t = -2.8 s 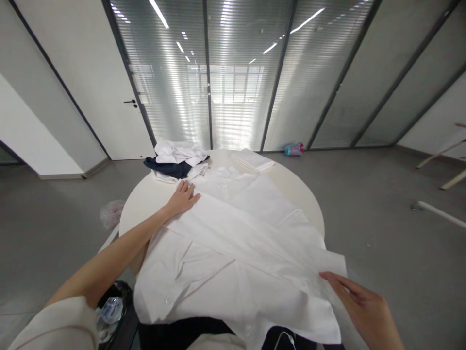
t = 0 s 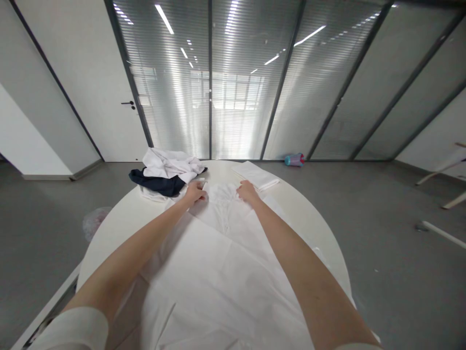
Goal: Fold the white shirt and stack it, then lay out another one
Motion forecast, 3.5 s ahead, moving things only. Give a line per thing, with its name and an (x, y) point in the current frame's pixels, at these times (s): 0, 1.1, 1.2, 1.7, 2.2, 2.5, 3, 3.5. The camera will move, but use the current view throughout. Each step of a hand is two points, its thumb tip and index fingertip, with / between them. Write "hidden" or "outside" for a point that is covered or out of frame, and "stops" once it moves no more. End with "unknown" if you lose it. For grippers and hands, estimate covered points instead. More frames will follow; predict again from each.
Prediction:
white button-up shirt: (222, 272) (218, 289) (218, 289) (220, 289) (219, 285) (218, 279) (232, 248) (240, 258)
left hand: (206, 193)/(205, 185) (207, 213)/(208, 212) (210, 212)/(207, 212) (220, 206)/(221, 196) (205, 201)/(202, 196) (207, 188)/(205, 184) (220, 158)/(220, 156) (237, 205)/(237, 199)
right hand: (237, 192)/(236, 186) (246, 204)/(241, 204) (248, 202)/(242, 204) (226, 202)/(227, 194) (242, 193)/(242, 189) (250, 184)/(249, 181) (255, 159)/(255, 156) (267, 178)/(271, 173)

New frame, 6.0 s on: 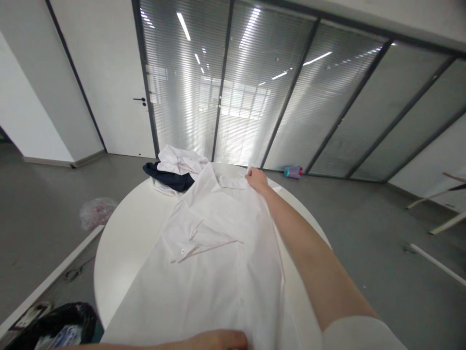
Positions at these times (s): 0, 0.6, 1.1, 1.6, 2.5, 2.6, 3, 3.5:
white button-up shirt: (215, 262) (215, 263) (214, 264) (217, 247) (216, 254) (215, 250) (211, 260) (210, 257)
right hand: (249, 177)/(249, 177) (238, 185)/(239, 184) (234, 186)/(238, 180) (233, 184)/(236, 177) (230, 190)/(234, 183) (230, 191)/(235, 183) (200, 213)/(200, 213) outside

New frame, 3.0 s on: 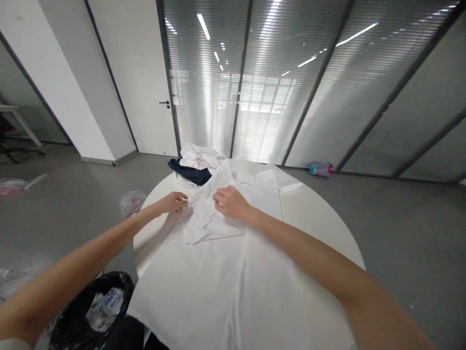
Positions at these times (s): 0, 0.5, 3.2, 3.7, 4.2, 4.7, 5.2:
white button-up shirt: (226, 248) (226, 245) (246, 247) (249, 247) (250, 244) (251, 245) (251, 248)
left hand: (190, 204)/(190, 202) (197, 204)/(193, 201) (254, 182)/(254, 179) (258, 184)/(253, 178) (265, 198)/(267, 196) (269, 229)/(275, 219) (268, 230)/(275, 219)
right hand: (217, 204)/(216, 204) (138, 323)/(138, 311) unknown

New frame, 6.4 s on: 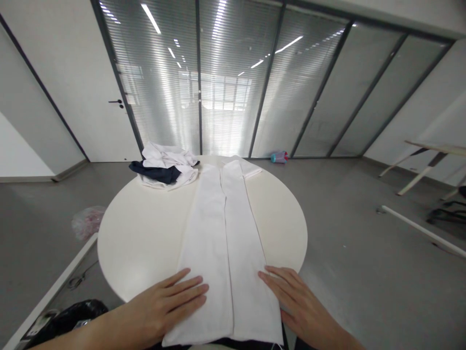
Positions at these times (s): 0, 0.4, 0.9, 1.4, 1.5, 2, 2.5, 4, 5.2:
white button-up shirt: (224, 238) (225, 237) (223, 208) stops
left hand: (171, 315)/(210, 301) (178, 311)/(209, 291) (201, 202)/(202, 213) (198, 228)/(200, 219) (199, 228)/(202, 219) (194, 236)/(197, 228) (195, 210)/(194, 199) (190, 235)/(185, 208) (221, 233)/(224, 212)
right hand: (281, 298)/(261, 276) (269, 273)/(249, 264) (252, 222)/(253, 229) (254, 219)/(255, 208) (256, 219)/(256, 207) (261, 234)/(263, 220) (262, 239)/(258, 227) (262, 238)/(259, 230) (229, 229)/(228, 211)

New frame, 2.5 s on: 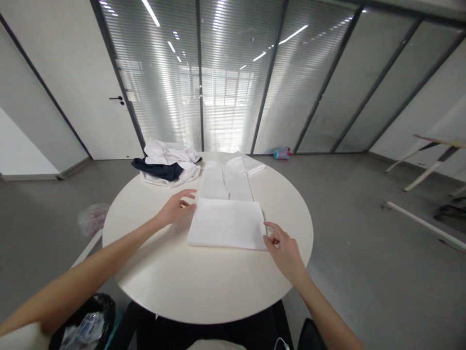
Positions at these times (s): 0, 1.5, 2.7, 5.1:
white button-up shirt: (227, 209) (227, 208) (227, 207) (227, 232)
left hand: (198, 208)/(197, 196) (193, 233)/(188, 206) (224, 231)/(227, 210) unknown
right hand: (266, 237)/(263, 225) (266, 236)/(264, 228) (233, 227)/(231, 209) (255, 190)/(254, 188)

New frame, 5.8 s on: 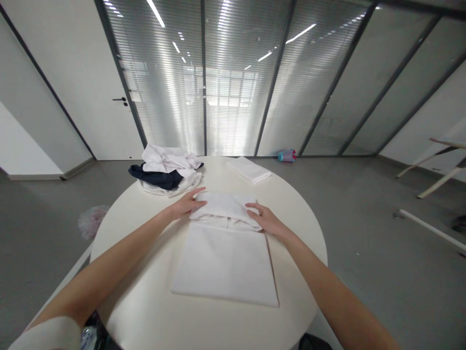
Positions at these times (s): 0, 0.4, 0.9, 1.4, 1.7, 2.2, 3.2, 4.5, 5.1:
white button-up shirt: (226, 247) (228, 251) (229, 249) (228, 250) (227, 251) (227, 251) (227, 255) (226, 260) (229, 239)
left hand: (209, 203)/(208, 191) (211, 217)/(211, 204) (205, 217)/(206, 206) (182, 286)/(190, 252) (180, 302)/(191, 278) (219, 275)/(227, 244) (203, 226)/(213, 219) (202, 206)/(199, 200) (191, 235)/(201, 234)
right hand: (248, 211)/(245, 208) (249, 218)/(246, 213) (267, 258)/(266, 236) (273, 276)/(271, 254) (273, 282)/(268, 264) (236, 269)/(233, 241) (254, 229)/(246, 224) (244, 207)/(249, 200) (266, 237)/(264, 234)

